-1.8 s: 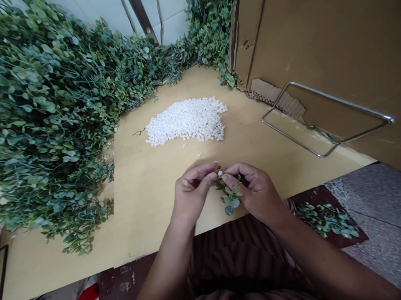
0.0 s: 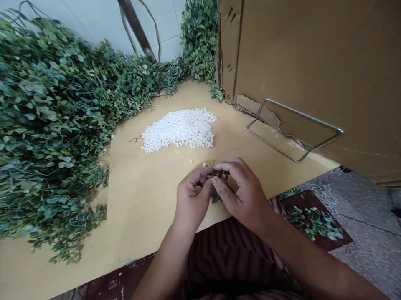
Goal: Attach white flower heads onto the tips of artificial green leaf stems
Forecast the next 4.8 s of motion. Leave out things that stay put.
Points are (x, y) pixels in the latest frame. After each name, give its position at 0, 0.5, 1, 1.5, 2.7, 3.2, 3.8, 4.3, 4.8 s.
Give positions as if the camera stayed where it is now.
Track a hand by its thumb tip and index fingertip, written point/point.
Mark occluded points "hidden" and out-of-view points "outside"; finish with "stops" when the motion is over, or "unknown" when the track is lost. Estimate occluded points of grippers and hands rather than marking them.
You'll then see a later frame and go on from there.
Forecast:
green artificial leaf sprig: (217, 182) (218, 195) (224, 196) (215, 206) (215, 203) (216, 202) (221, 207) hidden hidden
small white flower head: (204, 165) (209, 177) (215, 189) (202, 204) (198, 197) (201, 197) (208, 200) hidden hidden
small white flower head: hidden hidden (178, 145) (199, 178) (205, 183) (208, 184) (215, 188) hidden hidden
left hand: (215, 178)/(218, 175) (197, 173)/(205, 171) (175, 146)/(179, 146) (202, 179)/(200, 176) (208, 186)/(202, 181) (209, 186)/(204, 183) (219, 190)/(214, 184) (178, 158)/(180, 150) (179, 193)/(169, 173)
right hand: (219, 179)/(217, 171) (220, 178)/(217, 175) (224, 176)/(222, 180) (208, 183)/(206, 188) (211, 186)/(217, 194) (213, 187)/(219, 195) (225, 188)/(231, 199) unknown

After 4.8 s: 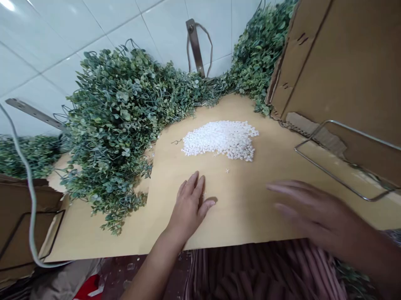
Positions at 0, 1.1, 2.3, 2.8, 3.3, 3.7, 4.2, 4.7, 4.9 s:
green artificial leaf sprig: hidden hidden hidden (141, 169) (137, 160) (227, 178) (226, 183) (236, 181) (235, 189)
left hand: (212, 199)/(204, 178) (217, 195)/(216, 173) (201, 206)/(211, 205) (145, 173)/(144, 176) (146, 168)/(140, 175) (232, 191)/(221, 188) (240, 194)/(233, 191) (202, 165)/(203, 163) (200, 155)/(204, 153)
right hand: (283, 209)/(268, 190) (227, 194)/(215, 179) unknown

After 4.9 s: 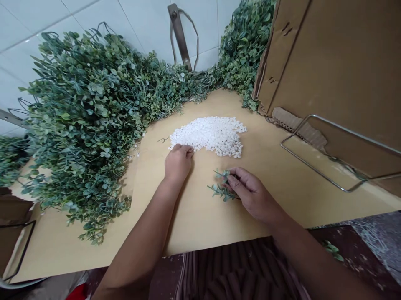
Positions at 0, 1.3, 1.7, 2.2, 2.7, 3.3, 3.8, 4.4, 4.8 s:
green artificial leaf sprig: (224, 187) (231, 191) (232, 193) (231, 194) (229, 196) (230, 192) (235, 181) (228, 192) (231, 188)
small white flower head: (192, 150) (222, 177) (223, 178) (225, 180) (227, 181) (228, 177) (243, 163) (218, 189) (218, 183)
left hand: (189, 153)/(192, 151) (227, 181)/(220, 175) (227, 180)/(223, 175) (231, 182)/(224, 177) (231, 183)/(225, 179) (234, 180)/(228, 175) (227, 185)/(223, 173) (225, 184)/(223, 180) (200, 162)/(203, 158)
right hand: (224, 176)/(224, 183) (231, 181)/(229, 185) (232, 182)/(229, 186) (231, 183)/(230, 189) (231, 184)/(228, 189) (229, 180)/(227, 183) (248, 170)/(241, 172) (226, 188)/(223, 181) (234, 180)/(228, 178)

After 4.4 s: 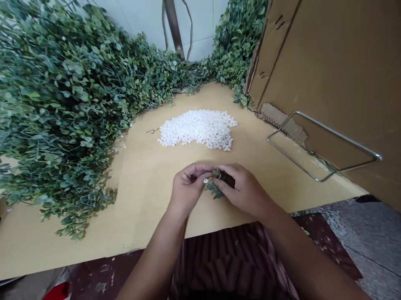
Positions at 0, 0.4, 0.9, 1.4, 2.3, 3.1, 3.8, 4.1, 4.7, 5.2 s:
green artificial leaf sprig: (215, 183) (219, 179) (218, 182) (215, 183) (217, 198) (217, 190) (219, 196) (216, 193) (219, 191) (219, 191)
small white flower head: (206, 180) (206, 174) (204, 179) (203, 186) (200, 199) (201, 191) hidden hidden (204, 186) (205, 184)
small white flower head: hidden hidden (182, 143) (198, 160) (215, 174) (219, 170) (213, 183) (214, 182) (212, 182) (210, 183)
small white flower head: hidden hidden hidden hidden hidden hidden hidden hidden (184, 143) (193, 148)
left hand: (213, 175)/(211, 171) (189, 154)/(192, 151) (180, 144)/(183, 143) (201, 159)/(197, 158) (221, 175)/(215, 170) (214, 170)/(212, 163) (218, 176)/(221, 172) (218, 174)/(221, 171) (182, 143)/(185, 141) (195, 151)/(194, 147)
right hand: (214, 179)/(211, 172) (222, 171)/(216, 170) (223, 170)/(223, 180) (221, 173)/(227, 185) (221, 178)/(229, 192) (222, 173)/(229, 186) (219, 182)/(223, 179) (216, 180)/(218, 173) (222, 174)/(218, 177) (219, 177)/(218, 182)

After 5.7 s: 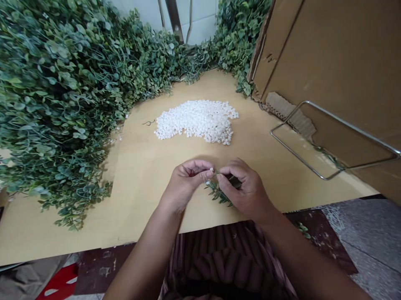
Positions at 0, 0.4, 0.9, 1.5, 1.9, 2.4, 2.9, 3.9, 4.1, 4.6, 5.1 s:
green artificial leaf sprig: hidden hidden hidden hidden hidden (71, 134) (220, 171) (208, 173) (211, 178) (211, 178) (214, 173)
green artificial leaf sprig: hidden hidden hidden hidden hidden (82, 144) (177, 162) (146, 154) (126, 149) (120, 145) (120, 145)
left hand: (218, 173)/(211, 168) (219, 173)/(213, 169) (220, 172)/(215, 169) (227, 176)/(220, 174) (129, 145)/(131, 140) (70, 122)/(73, 125) (210, 178)/(220, 167) (141, 155)/(140, 148) (127, 151)/(123, 139) (186, 144)/(189, 140) (192, 139)/(193, 140)

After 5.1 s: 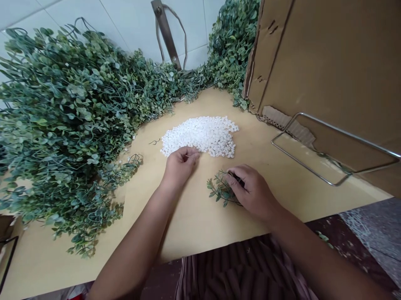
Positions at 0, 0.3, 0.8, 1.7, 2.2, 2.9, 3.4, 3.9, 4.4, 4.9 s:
green artificial leaf sprig: (222, 187) (222, 197) (226, 200) (226, 201) (226, 202) (226, 202) (226, 202) (226, 203) (228, 197) (232, 205)
small white flower head: (199, 153) (211, 178) (215, 181) (217, 183) (217, 184) (219, 184) (220, 185) (221, 184) (222, 177) hidden
left hand: (198, 155)/(199, 156) (216, 182)/(213, 176) (222, 184)/(217, 179) (224, 186)/(218, 181) (225, 187)/(220, 181) (224, 188)/(221, 181) (223, 187)/(220, 183) (225, 185)/(221, 182) (219, 180)/(218, 175) (221, 188)/(223, 189)
right hand: (227, 175)/(228, 182) (224, 182)/(225, 187) (225, 183)/(223, 187) (226, 185)/(229, 192) (227, 185)/(231, 193) (227, 186)/(232, 195) (228, 187)/(230, 195) (225, 187)/(228, 194) (226, 181)/(227, 186) (274, 169)/(254, 197)

